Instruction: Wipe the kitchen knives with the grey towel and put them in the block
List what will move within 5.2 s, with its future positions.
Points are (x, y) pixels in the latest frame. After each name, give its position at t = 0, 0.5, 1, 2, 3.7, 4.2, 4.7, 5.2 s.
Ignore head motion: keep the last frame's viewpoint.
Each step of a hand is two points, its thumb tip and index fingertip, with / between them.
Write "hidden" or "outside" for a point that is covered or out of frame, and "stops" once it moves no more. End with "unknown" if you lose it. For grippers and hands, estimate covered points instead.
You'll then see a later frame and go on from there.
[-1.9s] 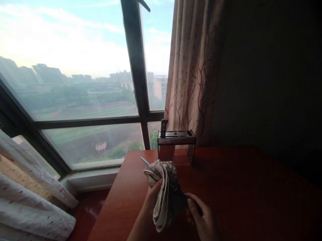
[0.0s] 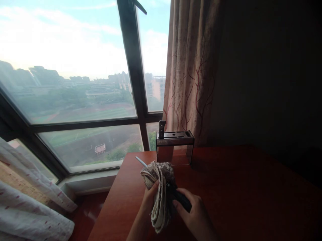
grey towel: (161, 191) (155, 188) (157, 190) (161, 192) hidden (135, 183) hidden hidden
black-handled honing steel: (166, 183) (166, 185) (173, 189) (164, 181) (160, 189) (162, 196) (163, 186) (161, 182)
right hand: (175, 199)/(174, 193) (181, 199)/(177, 195) (190, 203)/(187, 197) (177, 194)/(172, 185) (177, 206)/(172, 196) (184, 212)/(176, 203) (176, 203)/(173, 196) (171, 197)/(169, 196)

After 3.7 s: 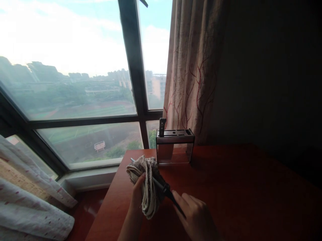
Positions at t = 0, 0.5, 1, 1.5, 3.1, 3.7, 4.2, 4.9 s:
grey towel: hidden (135, 180) hidden hidden (160, 187) (152, 184) (145, 182) (157, 188)
black-handled honing steel: (160, 186) (162, 194) (163, 183) (161, 180) (162, 178) (165, 183) (169, 185) (162, 179)
right hand: (177, 203)/(171, 193) (184, 210)/(176, 201) (176, 200)/(173, 194) (171, 195)/(169, 194) (173, 192)/(172, 192) (182, 198)/(178, 192) (188, 198)/(185, 196) (170, 198)/(170, 191)

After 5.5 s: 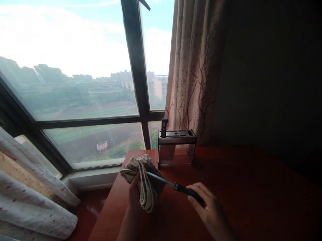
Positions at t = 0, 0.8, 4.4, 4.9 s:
grey towel: (144, 181) (160, 190) (160, 186) (157, 176)
black-handled honing steel: (170, 183) (163, 182) (159, 179) (150, 172)
left hand: (142, 173)/(145, 171) (160, 179)/(163, 178) (162, 177)/(163, 183) (153, 168)/(157, 165)
right hand: (190, 196)/(185, 192) (182, 189)/(178, 206) (172, 193)/(167, 186) (168, 204)/(165, 196)

